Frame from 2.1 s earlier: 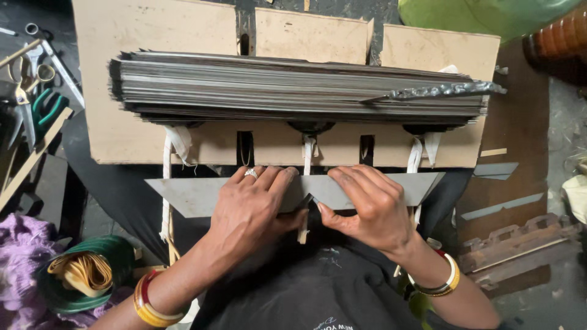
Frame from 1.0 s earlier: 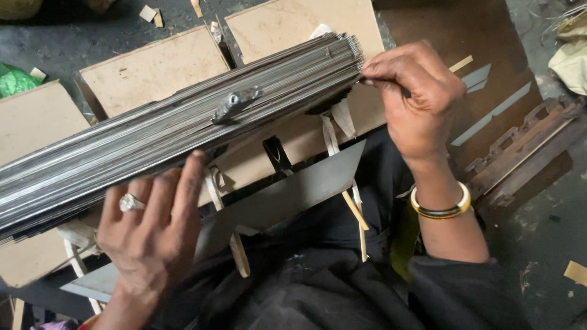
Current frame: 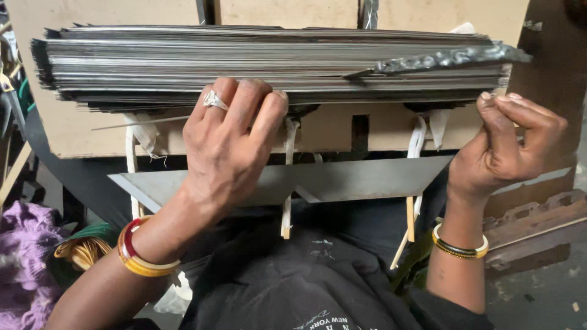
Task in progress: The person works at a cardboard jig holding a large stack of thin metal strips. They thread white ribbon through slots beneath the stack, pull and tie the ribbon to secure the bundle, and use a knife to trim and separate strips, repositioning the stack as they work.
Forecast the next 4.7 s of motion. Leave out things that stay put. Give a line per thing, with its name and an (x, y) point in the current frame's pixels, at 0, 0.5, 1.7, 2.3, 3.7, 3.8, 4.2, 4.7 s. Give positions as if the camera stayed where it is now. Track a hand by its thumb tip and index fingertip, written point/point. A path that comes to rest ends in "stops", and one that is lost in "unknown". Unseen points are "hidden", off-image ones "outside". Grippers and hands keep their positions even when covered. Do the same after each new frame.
knife with tape-wrapped handle: (438, 62) (438, 62) (438, 136) (398, 125) (447, 41) (454, 50) (435, 53) (435, 53)
left hand: (270, 119)/(274, 99) (275, 121)/(279, 107) (282, 101)/(278, 86) (276, 105)/(276, 96) (273, 106)/(272, 98) (260, 107)/(260, 98) (177, 116)/(192, 109) (175, 112)/(181, 108)
right hand: (486, 104)/(477, 102) (482, 103)/(471, 112) (422, 126)/(426, 118) (394, 119)/(403, 118) (424, 54)/(443, 30) (418, 69)/(458, 39) (439, 112)/(436, 112) (440, 112)/(430, 108)

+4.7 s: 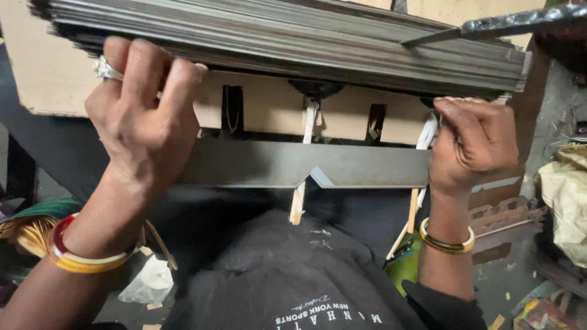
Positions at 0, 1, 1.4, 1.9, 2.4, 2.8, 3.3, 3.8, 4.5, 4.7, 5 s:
thin notched grey metal strip: (310, 160) (304, 159) (312, 162) (283, 148) (257, 76) (264, 78) (267, 71) (282, 74) (308, 78) (306, 77) (312, 80)
left hand: (180, 76)/(190, 70) (292, 191)/(285, 141) (300, 191)/(297, 127) (198, 135)/(199, 112) (62, 28)/(51, 22) (41, 20)/(47, 21) (39, 23)/(26, 36) (39, 41)/(50, 41) (75, 63)/(84, 60) (98, 48)/(97, 44) (271, 76)/(287, 60)
right hand: (448, 108)/(442, 102) (329, 179)/(343, 147) (338, 172)/(353, 144) (344, 161)/(349, 155) (334, 99)/(343, 92) (340, 96)/(343, 97) (333, 89)/(342, 90) (360, 88)/(353, 76) (369, 81)/(372, 87) (369, 89)/(374, 84) (469, 68)/(462, 50)

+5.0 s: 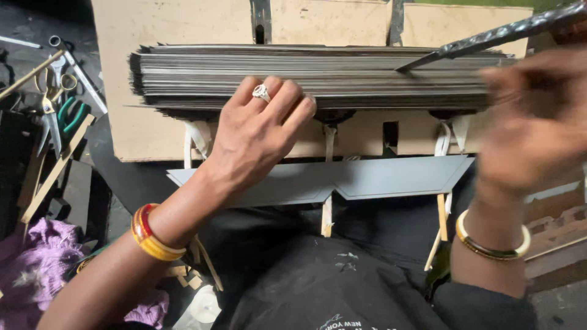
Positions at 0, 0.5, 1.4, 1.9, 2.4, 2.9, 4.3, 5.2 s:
knife with tape-wrapped handle: (491, 39) (494, 143) (468, 81) (453, 44) stops
left hand: (292, 112)/(303, 98) (297, 106)/(304, 96) (289, 120)/(303, 103) (182, 117)/(187, 110) (181, 116)/(186, 116) (187, 117)/(197, 115) (324, 197)/(304, 162) (298, 182)/(317, 167)
right hand: (462, 79)/(451, 67) (467, 121)/(468, 125) (471, 95)/(461, 85) (426, 115)/(431, 106) (431, 117)/(425, 121) (449, 117)/(434, 118) (346, 193)/(350, 159) (426, 176)/(414, 160)

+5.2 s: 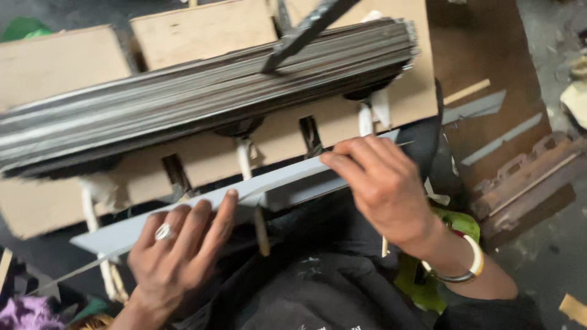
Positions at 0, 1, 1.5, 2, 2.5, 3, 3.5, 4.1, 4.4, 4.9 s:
thin notched grey metal strip: (243, 190) (264, 122) (261, 126) (266, 124) (257, 126) (253, 135) (259, 132) (268, 120) (245, 123) (239, 124)
left hand: (219, 206)/(231, 187) (242, 131)/(258, 107) (242, 136)/(254, 112) (248, 134)/(262, 107) (223, 143)/(253, 105) (222, 146)/(241, 108) (233, 143)/(250, 108) (239, 135)/(258, 101) (223, 137)/(219, 110) (214, 128)/(206, 125)
right hand: (348, 165)/(330, 152) (440, 69)/(427, 69) (442, 63)/(427, 62) (442, 69)/(427, 72) (439, 73)/(458, 53) (407, 76)/(436, 70) (411, 80)/(438, 81) (412, 77)/(449, 64) (423, 64)/(414, 71) (412, 70)/(408, 77)

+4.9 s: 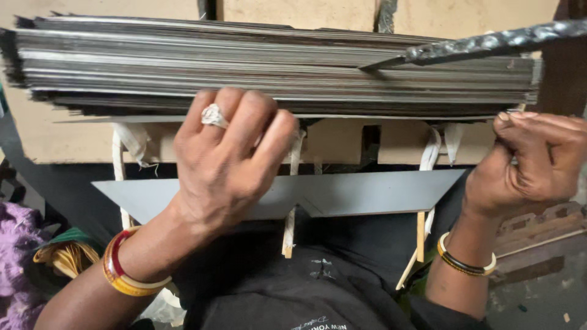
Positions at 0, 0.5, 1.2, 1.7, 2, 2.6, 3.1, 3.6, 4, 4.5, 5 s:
thin notched grey metal strip: (293, 192) (293, 192) (293, 192) (293, 192) (293, 188) (299, 188) (264, 162) (233, 115) (240, 118) (277, 118) (283, 116)
left hand: (282, 122)/(278, 118) (245, 99)/(246, 94) (146, 110)/(155, 114) (170, 116)/(173, 117) (279, 222)/(276, 164) (281, 221)/(274, 169) (69, 148)/(68, 140) (11, 89)/outside (1, 100)/outside (69, 99)/(70, 108) (126, 110)/(123, 111)
right hand: (503, 116)/(496, 122) (472, 119)/(470, 123) (458, 121)/(452, 134) (445, 124)/(444, 124) (312, 209)/(317, 170) (324, 192)/(341, 170) (333, 159)/(340, 153) (316, 118)/(321, 113) (319, 115)/(316, 107) (358, 110)/(360, 122) (357, 115)/(354, 120)

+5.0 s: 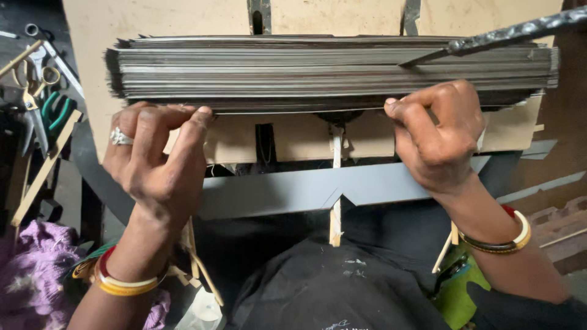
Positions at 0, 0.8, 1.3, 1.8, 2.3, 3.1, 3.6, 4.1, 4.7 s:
thin notched grey metal strip: (338, 183) (338, 183) (338, 183) (337, 180) (334, 180) (355, 154) (371, 124) stops
left hand: (199, 113)/(201, 113) (194, 105)/(194, 118) (274, 153)/(270, 139) (334, 206)/(305, 169) (330, 205)/(307, 171) (310, 161)/(338, 143) (330, 129)/(379, 104) (335, 132)/(376, 105) (337, 123)/(382, 102)
right hand: (395, 108)/(394, 111) (417, 110)/(413, 119) (366, 192)/(371, 148) (352, 198)/(358, 163) (351, 196)/(355, 160) (513, 134)/(507, 128) (543, 107)/(539, 113) (553, 108)/(550, 104) (547, 112)/(542, 110)

